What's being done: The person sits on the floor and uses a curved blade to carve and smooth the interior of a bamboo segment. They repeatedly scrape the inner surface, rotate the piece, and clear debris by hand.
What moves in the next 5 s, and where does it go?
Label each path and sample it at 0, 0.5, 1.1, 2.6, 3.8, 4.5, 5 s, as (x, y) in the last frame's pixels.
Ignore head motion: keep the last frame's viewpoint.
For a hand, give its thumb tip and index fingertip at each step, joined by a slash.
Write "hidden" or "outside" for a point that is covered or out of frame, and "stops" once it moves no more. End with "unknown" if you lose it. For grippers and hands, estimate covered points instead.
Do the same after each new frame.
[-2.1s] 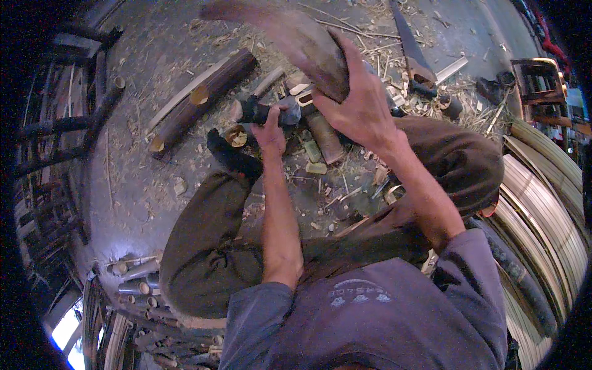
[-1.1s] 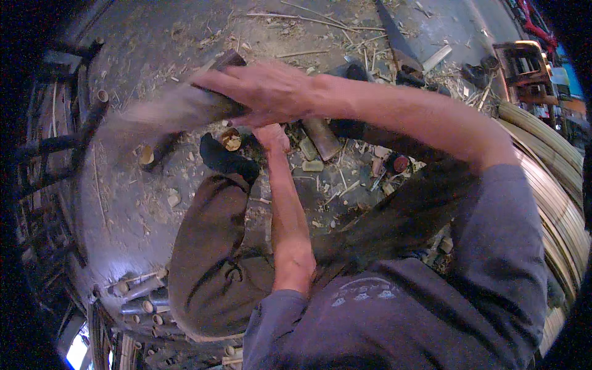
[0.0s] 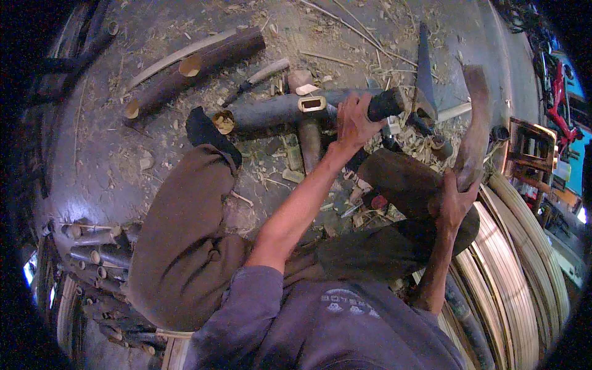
wooden club mallet: (475, 129) (495, 124) (450, 116) (290, 69) (465, 143) (405, 119) (497, 139)
curved knife with thick black handle: (375, 107) (367, 97) (362, 103) (298, 110) (366, 119) (363, 106) (358, 100)
left hand: (382, 120)/(372, 101) (374, 110)/(363, 91) (368, 117)/(360, 98) (322, 121)/(317, 107) (365, 133)/(367, 111) (365, 119)/(360, 100) (362, 114)/(359, 94)
right hand: (450, 170)/(479, 167) (452, 146)/(465, 146) (415, 140)/(425, 138) (329, 121)/(341, 68) (424, 179)/(452, 180) (382, 154)/(407, 148) (429, 156)/(448, 147)

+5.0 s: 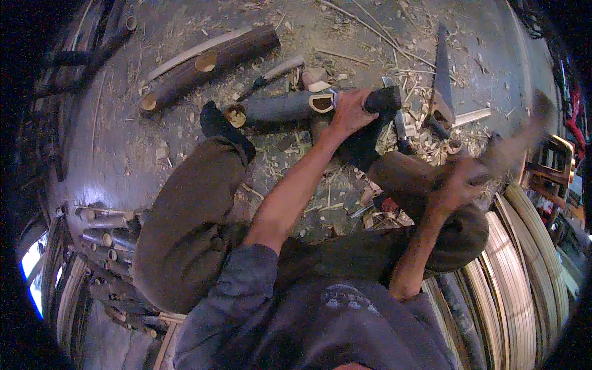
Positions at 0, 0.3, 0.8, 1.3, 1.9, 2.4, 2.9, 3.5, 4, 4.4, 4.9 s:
wooden club mallet: (513, 148) (412, 119) (242, 146) (141, 175) (243, 112) (180, 153) (442, 114) (405, 120) (344, 109) (261, 126) (427, 113)
curved knife with thick black handle: (373, 101) (365, 100) (270, 112) (275, 105) (291, 103) (286, 105) (386, 114) (365, 104) (268, 68) (288, 100) (396, 146)
left hand: (376, 116)/(374, 95) (371, 114)/(366, 93) (286, 107)/(274, 98) (293, 101)/(279, 92) (293, 100)/(280, 92) (299, 112)/(293, 103) (401, 134)/(391, 108) (370, 112)/(367, 92) (290, 73)/(283, 66) (301, 99)/(303, 93) (386, 144)/(400, 136)
right hand: (442, 162)/(462, 154) (387, 155)/(406, 146) (272, 205)/(292, 161) (218, 208)/(226, 155) (269, 149)/(266, 124) (250, 160)/(236, 138) (405, 170)/(446, 155) (385, 146)/(403, 147) (336, 163)/(362, 141) (287, 175)/(303, 132) (422, 123)/(434, 124)

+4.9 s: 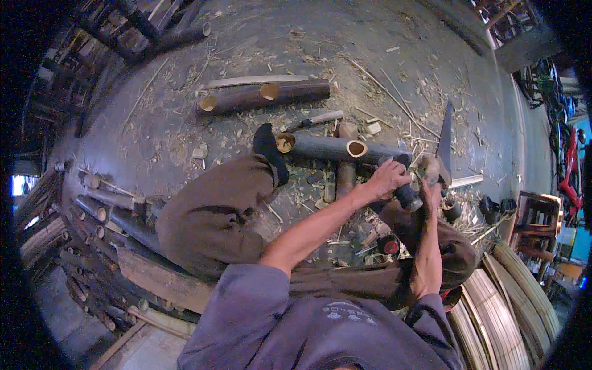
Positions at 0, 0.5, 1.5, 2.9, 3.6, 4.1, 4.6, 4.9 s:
wooden club mallet: (428, 170) (416, 158) stops
curved knife with thick black handle: (403, 190) (400, 187) (369, 183) (352, 174) (346, 173) (347, 173) (344, 177) (370, 160)
left hand: (396, 187)/(407, 181) (357, 162)/(362, 127) (327, 159)/(334, 135) (351, 160)/(359, 173) (351, 161)/(341, 171) (349, 158)/(343, 174) (359, 165)/(345, 169) (364, 142)/(363, 155)
right hand: (424, 177)/(434, 180) (406, 180)/(402, 176) (364, 177)/(381, 164) (352, 188)/(355, 168) (338, 178)/(344, 162) (337, 183)/(345, 160) (338, 166)/(355, 155) (366, 168)/(365, 155)

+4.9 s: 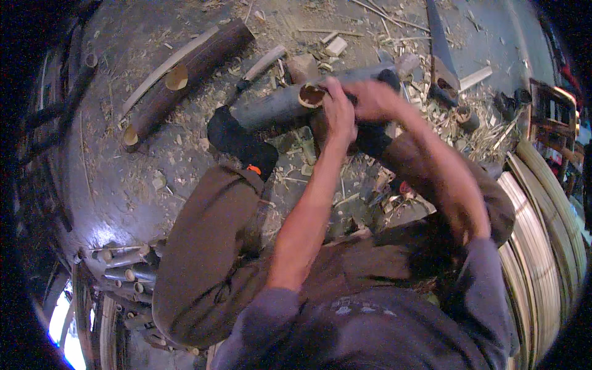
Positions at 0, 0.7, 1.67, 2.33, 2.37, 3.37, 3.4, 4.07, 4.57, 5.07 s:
curved knife with thick black handle: (347, 95) (286, 99) (363, 174) (284, 47) (282, 56) (300, 57) (310, 55) (299, 62) (290, 66) (296, 52)
left hand: (328, 77)/(336, 89) (268, 73)/(270, 73) (286, 102)/(283, 79) (235, 45)/(262, 33) (231, 45)/(256, 33) (285, 23)/(295, 20) (296, 19)/(306, 17) (241, 71)/(238, 72) (271, 25)/(268, 24) (305, 11)/(305, 7)
right hand: (346, 110)/(338, 90) (300, 76)/(298, 76) (375, 196)/(380, 154) (276, 19)/(274, 37) (264, 29)/(263, 41) (296, 28)/(296, 31) (306, 26)/(305, 28) (247, 78)/(243, 79) (280, 37)/(275, 37) (306, 19)/(308, 11)

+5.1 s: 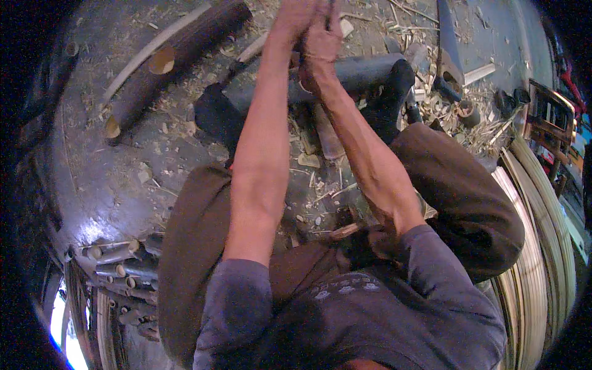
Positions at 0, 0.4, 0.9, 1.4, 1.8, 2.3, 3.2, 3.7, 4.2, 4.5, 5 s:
curved knife with thick black handle: (310, 32) (265, 90) (329, 30) (338, 46) (361, 59) (267, 83) (356, 35) (357, 144) (336, 118) (367, 93) (346, 112)
left hand: outside (242, 72)/(240, 66) outside outside (414, 52)/(402, 40) (240, 60)/(237, 63) (330, 13)/(323, 32) (383, 116)/(353, 100) (352, 98)/(337, 101) (345, 67)/(359, 73) (366, 90)/(350, 103)
right hand: outside (257, 83)/(251, 63) (320, 3)/(302, 9) (345, 6)/(323, 6) (399, 51)/(387, 36) (257, 68)/(250, 67) (368, 26)/(381, 25) (348, 133)/(387, 101) (320, 120)/(341, 88) (353, 97)/(351, 79) (339, 113)/(344, 92)

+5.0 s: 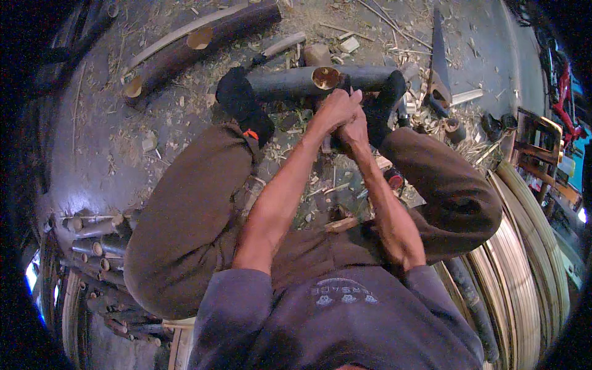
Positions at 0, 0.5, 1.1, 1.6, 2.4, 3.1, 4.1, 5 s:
curved knife with thick black handle: (344, 111) (364, 86) (337, 108) (332, 109) (307, 109) (351, 103) (298, 76) (371, 20)
left hand: (362, 93)/(348, 106) (357, 65)/(362, 87) (334, 92)/(317, 105) (335, 95)/(325, 104) (323, 85)/(306, 99) (361, 87)/(341, 106) (267, 25)/(269, 33) (294, 4)/(309, 10)
right hand: (338, 110)/(344, 94) (359, 94)/(354, 79) (319, 118)/(314, 104) (321, 119)/(321, 94) (297, 106)/(319, 76) (340, 103)/(343, 80) (319, 56)/(310, 57) outside

